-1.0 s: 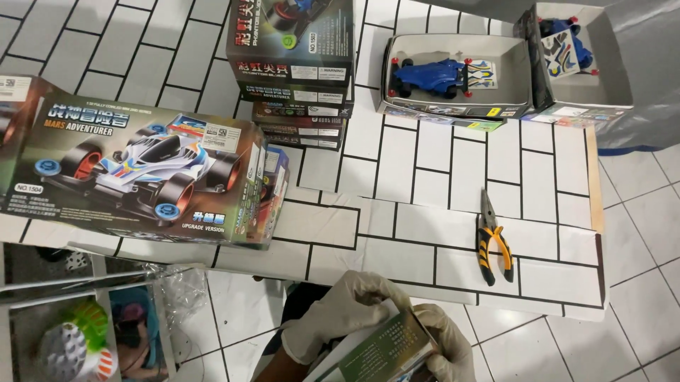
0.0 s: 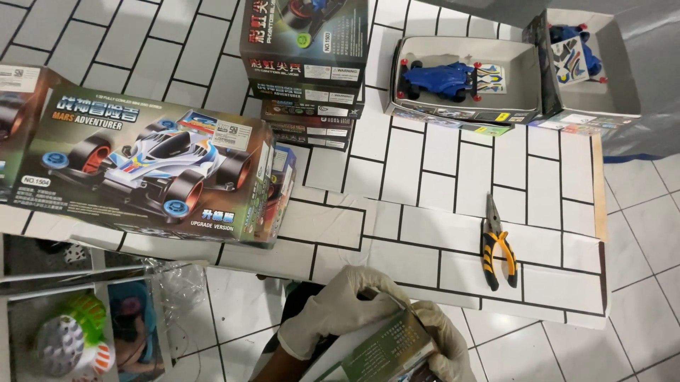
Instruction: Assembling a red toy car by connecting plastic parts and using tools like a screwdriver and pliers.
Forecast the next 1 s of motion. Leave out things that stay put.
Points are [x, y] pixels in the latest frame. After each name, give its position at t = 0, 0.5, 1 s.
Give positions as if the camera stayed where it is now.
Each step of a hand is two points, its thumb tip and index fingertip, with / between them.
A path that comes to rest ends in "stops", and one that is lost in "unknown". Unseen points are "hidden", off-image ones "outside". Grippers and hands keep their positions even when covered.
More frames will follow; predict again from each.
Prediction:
green toy car kit box: [379, 352] [375, 349] [369, 342]
left hand: [405, 300]/[412, 309] [401, 314]/[409, 317] [370, 304]/[399, 276]
right hand: [434, 353]/[417, 318] [427, 347]/[412, 317] [424, 324]/[412, 291]

